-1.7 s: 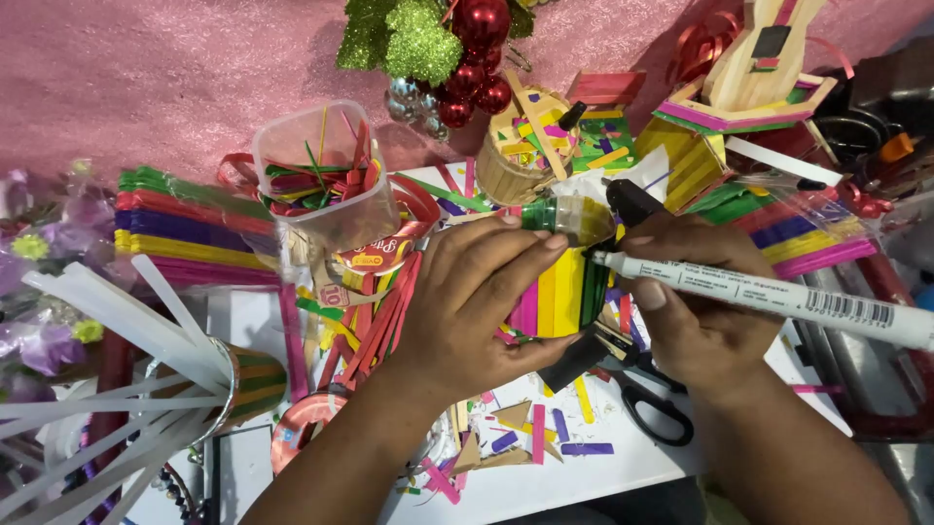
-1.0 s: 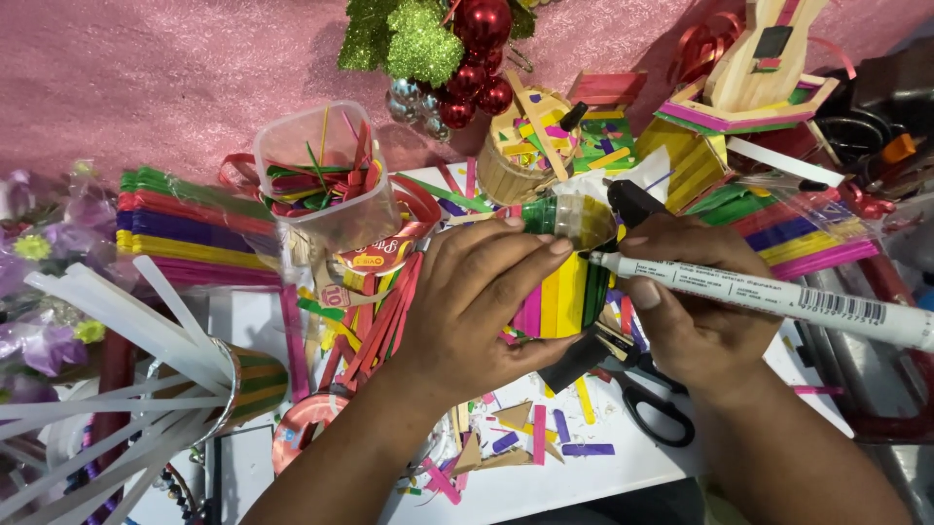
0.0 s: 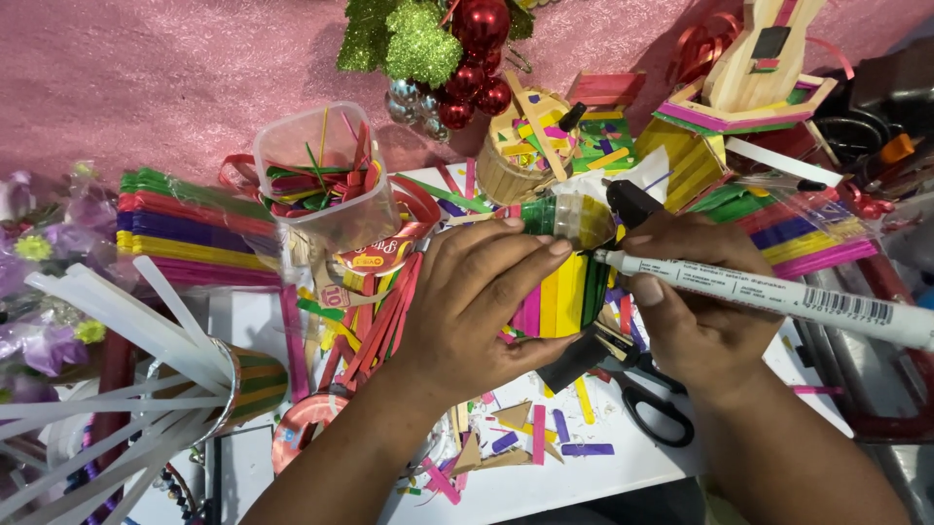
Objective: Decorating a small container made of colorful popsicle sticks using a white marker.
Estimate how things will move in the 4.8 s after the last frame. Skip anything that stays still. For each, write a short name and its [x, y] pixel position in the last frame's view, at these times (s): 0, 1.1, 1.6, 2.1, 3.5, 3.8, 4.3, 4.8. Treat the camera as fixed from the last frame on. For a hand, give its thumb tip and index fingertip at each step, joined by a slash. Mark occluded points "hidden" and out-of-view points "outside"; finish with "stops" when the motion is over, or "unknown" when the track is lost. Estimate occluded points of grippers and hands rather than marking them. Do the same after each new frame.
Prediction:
white marker: [771, 295] [763, 293] [764, 294] [762, 292] [751, 305] [746, 307] [735, 313] [731, 315]
left hand: [590, 327]/[561, 245] [589, 329]/[560, 244] [591, 331]/[562, 246] [591, 329]/[561, 245] [584, 328]/[549, 239] [583, 330]/[547, 235] [578, 329]/[542, 232] [577, 329]/[542, 229]
right hand: [645, 274]/[642, 247] [635, 282]/[630, 257] [637, 281]/[631, 253] [633, 285]/[629, 259] [615, 314]/[610, 288] [609, 319]/[604, 295] [599, 323]/[593, 307] [596, 329]/[591, 319]

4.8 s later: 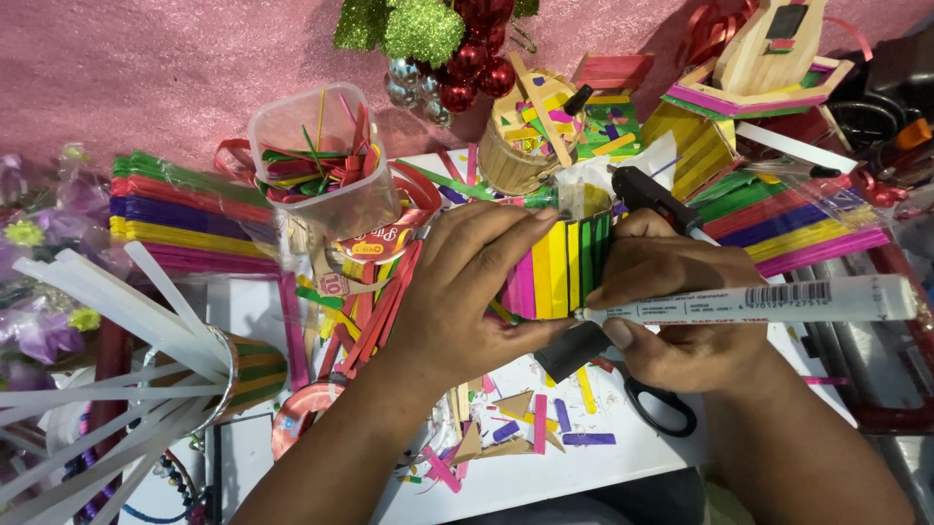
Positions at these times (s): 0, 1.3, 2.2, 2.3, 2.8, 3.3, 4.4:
white marker: [744, 305] [760, 291] [763, 296] [760, 299] [764, 294] [768, 283] [774, 265]
right hand: [602, 319]/[597, 308] [620, 317]/[610, 295] [622, 317]/[613, 303] [615, 323]/[609, 308] [623, 316]/[614, 296] [629, 301]/[622, 275] [642, 263]/[643, 242]

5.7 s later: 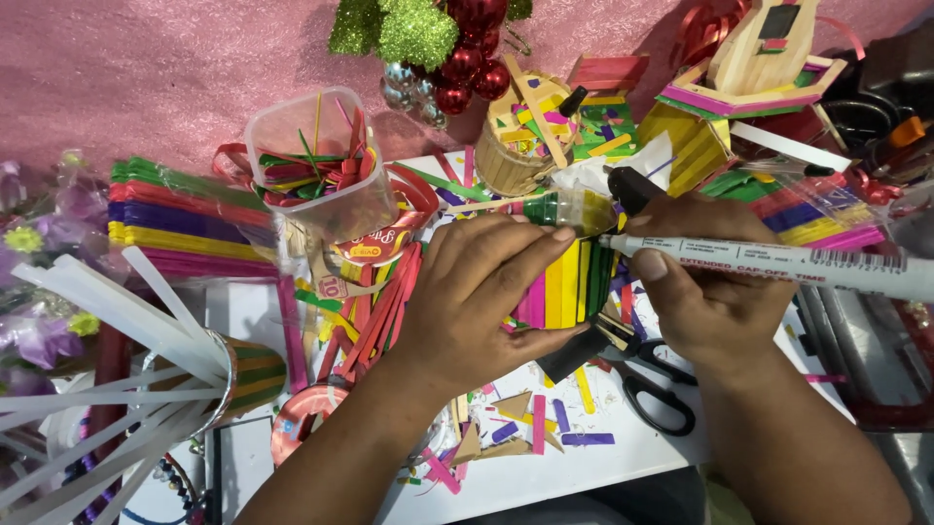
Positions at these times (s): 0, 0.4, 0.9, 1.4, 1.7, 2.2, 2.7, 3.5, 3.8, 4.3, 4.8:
white marker: [776, 262] [776, 264] [771, 266] [767, 266] [772, 263] [772, 265] [764, 271] [740, 287] [764, 279] [761, 281] [744, 291]
left hand: [591, 323]/[566, 232] [592, 314]/[566, 232] [594, 314]/[567, 233] [591, 315]/[562, 230] [593, 316]/[564, 230] [592, 320]/[562, 232] [590, 322]/[557, 227] [581, 316]/[543, 218] stops
right hand: [644, 250]/[649, 230] [645, 254]/[647, 231] [635, 265]/[639, 246] [623, 270]/[630, 258] [637, 257]/[641, 236] [636, 260]/[645, 248] [620, 283]/[620, 272] [607, 323]/[598, 307] [627, 303]/[619, 288] [627, 304]/[620, 278] [609, 326]/[601, 303]

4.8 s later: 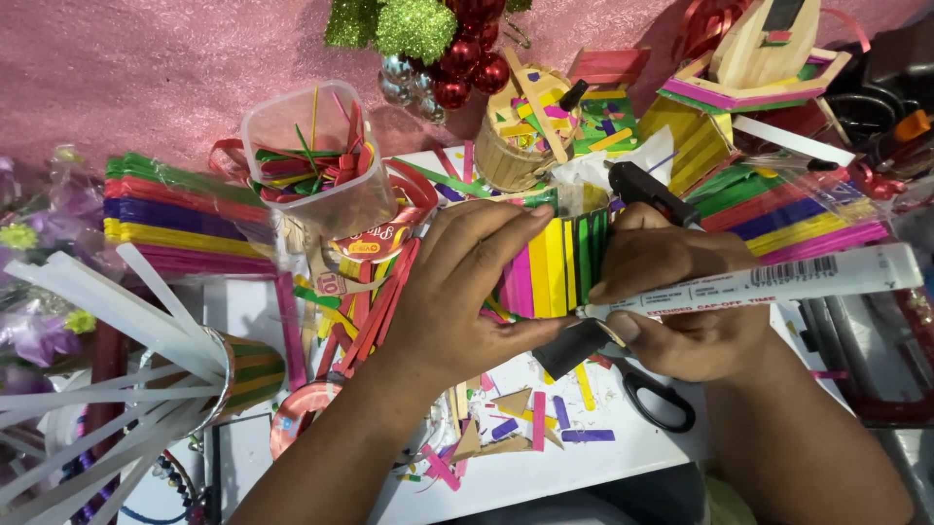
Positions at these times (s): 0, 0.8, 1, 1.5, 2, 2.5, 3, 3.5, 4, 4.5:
colorful popsicle stick container: [552, 262] [552, 262] [554, 262] [555, 262] [557, 263] [558, 265] [560, 265] [573, 258] [584, 230] [586, 229]
white marker: [747, 287] [751, 279] [755, 274] [758, 266] [762, 259] [764, 253] [773, 249] [735, 237] [799, 239] [821, 247]
left hand: [576, 314]/[542, 214] [579, 313]/[544, 215] [583, 318]/[547, 216] [587, 318]/[549, 216] [592, 321]/[555, 219] [592, 322]/[555, 221] [590, 322]/[556, 223] [575, 327]/[528, 221] [537, 290]/[508, 185] [532, 289]/[513, 187]
right hand: [610, 322]/[601, 299] [614, 305]/[605, 282] [616, 301]/[610, 270] [618, 282]/[613, 257] [626, 265]/[632, 241] [630, 258]/[635, 224] [643, 239]/[641, 209] [670, 210]/[672, 159] [739, 221]/[775, 146] [769, 232]/[816, 160]

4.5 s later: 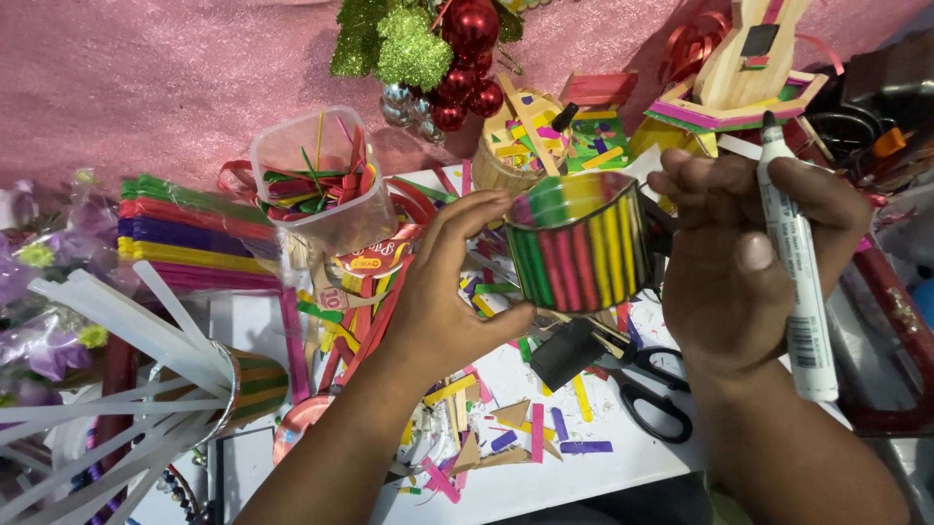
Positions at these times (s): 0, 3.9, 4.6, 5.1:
colorful popsicle stick container: [578, 244] [529, 219] [534, 234] [536, 218]
white marker: [795, 260] [635, 237] [659, 242] [662, 246]
right hand: [747, 246]/[787, 179] [547, 286]/[603, 167] [583, 295]/[624, 181] [599, 264]/[624, 176]

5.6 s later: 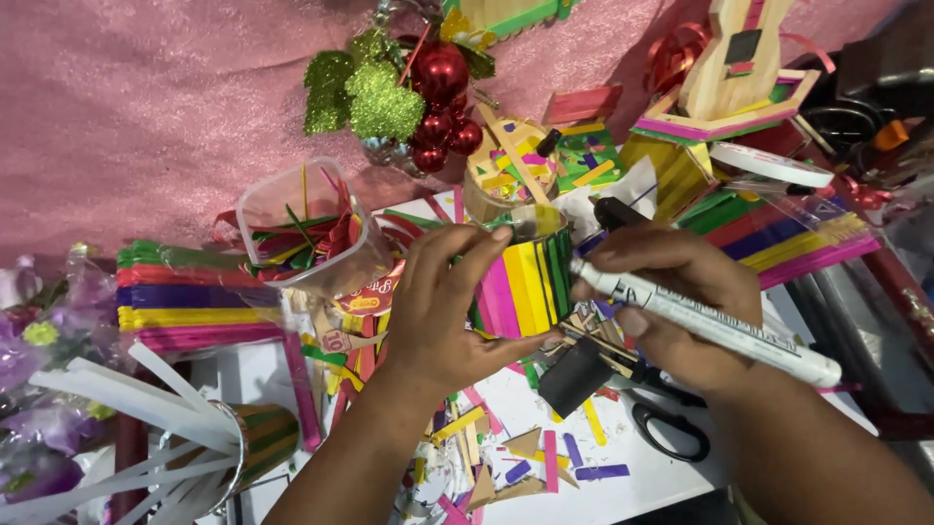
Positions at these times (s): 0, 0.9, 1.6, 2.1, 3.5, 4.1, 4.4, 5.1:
white marker: [700, 321] [688, 295] [683, 295] [694, 294] [702, 293] [705, 280] [702, 290] [764, 309]
left hand: [556, 332]/[503, 234] [556, 334]/[499, 232] [554, 333]/[499, 230] [554, 335]/[501, 232] [559, 340]/[507, 237] [564, 349]/[511, 242] [562, 348]/[512, 242] [556, 333]/[508, 241]
right hand: [624, 313]/[607, 267] [583, 331]/[577, 309] [580, 326]/[575, 307] [582, 323]/[580, 310] [587, 325]/[586, 308] [590, 311]/[588, 289] [586, 324]/[586, 305] [677, 283]/[681, 257]

